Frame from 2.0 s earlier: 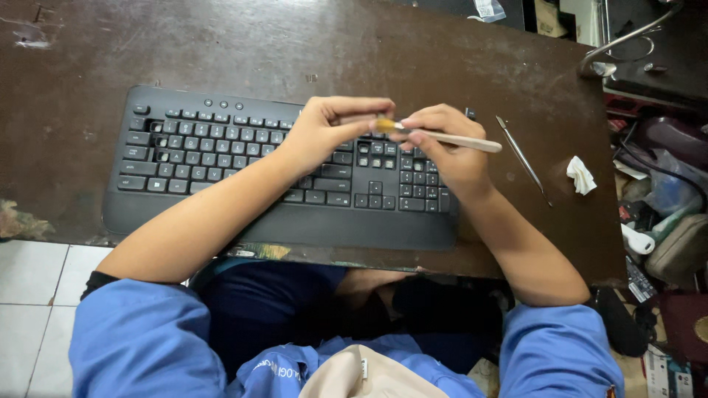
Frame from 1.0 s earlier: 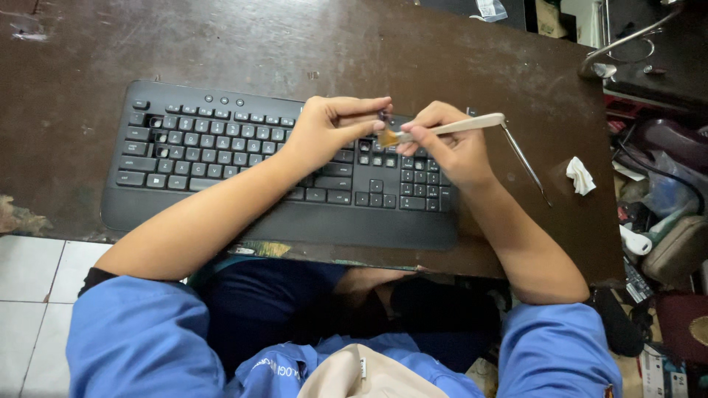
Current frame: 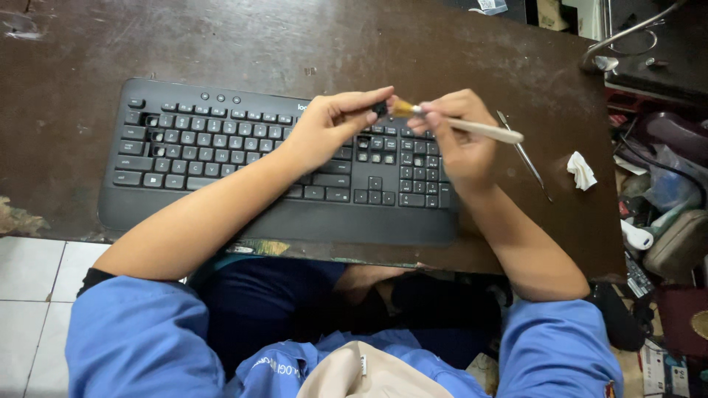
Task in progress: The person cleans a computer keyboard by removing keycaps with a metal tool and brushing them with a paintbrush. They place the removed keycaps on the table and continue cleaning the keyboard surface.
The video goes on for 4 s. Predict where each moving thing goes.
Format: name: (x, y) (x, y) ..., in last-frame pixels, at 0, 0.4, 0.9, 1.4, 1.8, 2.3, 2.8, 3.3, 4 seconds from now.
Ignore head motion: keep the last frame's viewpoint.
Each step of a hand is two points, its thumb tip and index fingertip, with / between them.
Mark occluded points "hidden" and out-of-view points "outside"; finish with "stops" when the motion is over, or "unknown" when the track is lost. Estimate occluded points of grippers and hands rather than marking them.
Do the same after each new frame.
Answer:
paintbrush with pale wooden handle: (456, 123) (443, 128) (459, 118) (407, 148) (413, 135) (397, 147) (393, 151) (392, 153) (390, 164)
black keycap: (379, 108) (380, 115) (381, 115) (379, 132) (384, 123) (366, 132) (364, 137) (365, 141) hidden
left hand: (381, 117)/(392, 89) (380, 124)/(392, 92) (380, 124)/(390, 77) (385, 144)/(385, 103) (376, 128)/(382, 101) (359, 114)/(370, 109) (359, 134)/(361, 127) (357, 145)/(356, 140) (357, 160)/(351, 154)
right hand: (433, 112)/(427, 108) (416, 116)/(411, 115) (434, 102)/(424, 105) (380, 142)/(379, 126) (388, 128)/(386, 115) (371, 145)/(370, 128) (366, 147)/(364, 133) (369, 149)/(370, 139) (367, 154)/(369, 139)

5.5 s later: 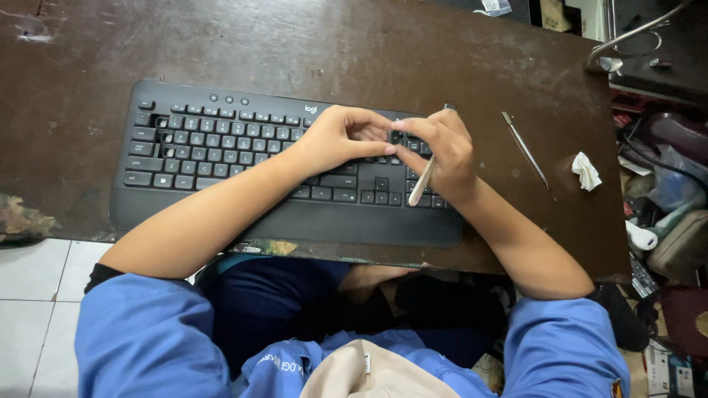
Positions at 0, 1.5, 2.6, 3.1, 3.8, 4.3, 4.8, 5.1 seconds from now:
paintbrush with pale wooden handle: (431, 164) (445, 139) (444, 118) (444, 122) (457, 121) (429, 147) (427, 145) (437, 141)
black keycap: (397, 136) (390, 129) (381, 112) (380, 113) (385, 115) (378, 113) (379, 124) (382, 122)
left hand: (392, 154)/(397, 126) (385, 142)/(396, 117) (382, 124)/(384, 102) (378, 126)/(384, 104) (382, 127)/(388, 106) (380, 124)/(384, 105) (380, 133)/(384, 118) (381, 132)/(384, 114)
right hand: (394, 144)/(396, 122) (423, 134)/(417, 141) (441, 104)/(425, 95) (442, 109)/(440, 85) (457, 103)/(454, 79) (423, 137)/(416, 126) (423, 129)/(413, 120) (434, 125)/(427, 112)

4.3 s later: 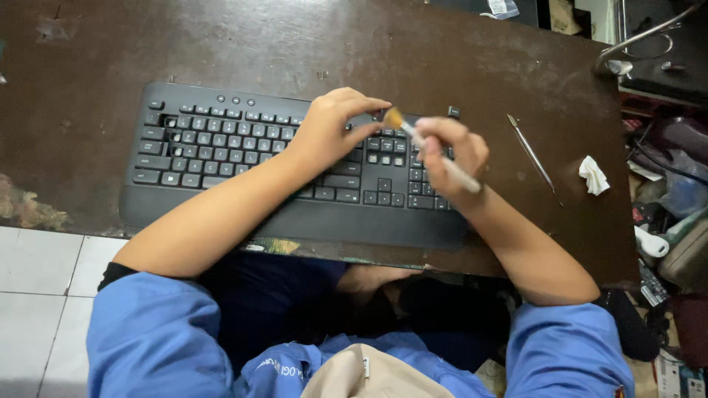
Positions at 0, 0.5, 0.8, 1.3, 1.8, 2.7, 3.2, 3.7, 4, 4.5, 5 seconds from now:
paintbrush with pale wooden handle: (431, 149) (429, 147) (439, 143) (437, 141) (432, 135) (444, 132) (446, 121) (444, 123) (432, 140) (436, 138) (441, 141)
black keycap: (381, 115) (382, 125) (385, 124) (386, 116) (388, 119) (386, 114) (388, 119) (387, 119) (386, 123) (389, 127) (387, 120)
right hand: (425, 139)/(418, 127) (425, 131)/(416, 122) (436, 127)/(429, 114) (424, 124)/(421, 139) (412, 130)/(411, 128) (424, 126)/(423, 128) (428, 115)/(428, 117) (428, 115)/(428, 119) (408, 135)/(410, 134) (415, 129)/(413, 131) (419, 134)/(420, 133)

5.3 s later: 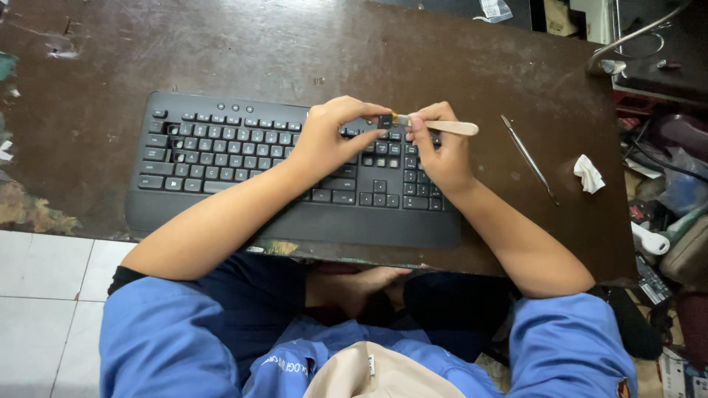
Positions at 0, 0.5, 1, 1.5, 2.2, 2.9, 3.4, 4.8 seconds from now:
paintbrush with pale wooden handle: (433, 124) (416, 145) (407, 150) (436, 148) (427, 150) (426, 141) (441, 133) (425, 144)
black keycap: (385, 122) (386, 125) (382, 133) (382, 136) (377, 130) (376, 130) (379, 127) (379, 121)
left hand: (384, 132)/(387, 110) (385, 133)/(388, 115) (378, 143)/(381, 125) (380, 148)/(390, 129) (377, 142)/(387, 125) (378, 145)/(387, 128) (382, 140)/(387, 121) (383, 133)/(389, 108)
right hand: (415, 119)/(416, 121) (400, 134)/(395, 124) (393, 141)/(390, 131) (416, 140)/(408, 148) (408, 141)/(399, 144) (406, 132)/(399, 131) (424, 124)/(413, 124) (409, 135)/(401, 135)

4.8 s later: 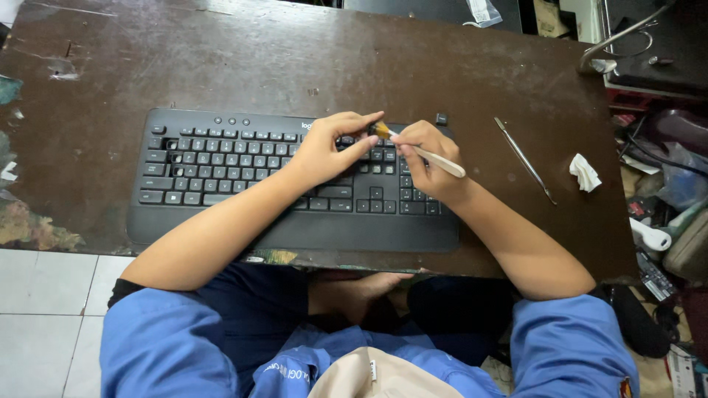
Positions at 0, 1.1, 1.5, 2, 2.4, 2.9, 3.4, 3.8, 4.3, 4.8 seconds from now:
paintbrush with pale wooden handle: (418, 150) (410, 147) (416, 137) (406, 151) (407, 147) (403, 160) (401, 161) (399, 163) (401, 166) (407, 190)
black keycap: (373, 129) (376, 140) (385, 139) (384, 141) (385, 154) (385, 169) (385, 169) (385, 171) (387, 173) hidden
left hand: (377, 140)/(381, 116) (379, 151)/(379, 132) (379, 146)/(386, 132) (377, 150)/(386, 135) (376, 157)/(376, 148) (376, 174)/(370, 175) (379, 174)/(367, 177) (377, 176)/(372, 176) (377, 180)/(372, 181) (380, 178)/(377, 178)
right hand: (402, 142)/(394, 142) (401, 136)/(394, 140) (393, 138)/(394, 133) (386, 147)/(388, 136) (396, 161)/(398, 150) (396, 175)/(397, 162) (395, 175)/(396, 163) (396, 175)/(398, 167) (394, 172)/(399, 172) (396, 178)/(401, 184)

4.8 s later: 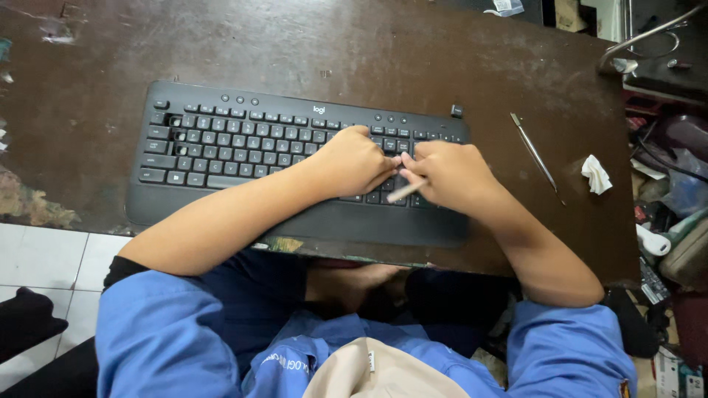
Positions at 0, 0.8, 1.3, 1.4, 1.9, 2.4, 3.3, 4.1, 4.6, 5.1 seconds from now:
paintbrush with pale wooden handle: (418, 184) (480, 110) (447, 147) (436, 161) (430, 172) (430, 174) (487, 140) (448, 119) (445, 126) (441, 134)
black keycap: (457, 111) (458, 112) (409, 131) (398, 143) hidden hidden (396, 135) (383, 102) (382, 103) (383, 110)
left hand: (392, 170)/(388, 169) (399, 178)/(405, 161) (397, 151)/(404, 120) (398, 156)/(405, 128) (395, 156)/(402, 135) (394, 157)/(402, 136) (391, 145)/(396, 124) (383, 114)/(386, 93) (384, 115)/(386, 95) (384, 121)/(386, 101)
right hand: (408, 170)/(412, 177) (468, 119)/(447, 103) (415, 137)/(410, 123) (403, 146)/(395, 137) (397, 150)/(392, 140) (404, 150)/(394, 138) (500, 125)/(459, 130) (451, 109)/(435, 115) (450, 119)/(434, 124) (445, 129)/(431, 137)

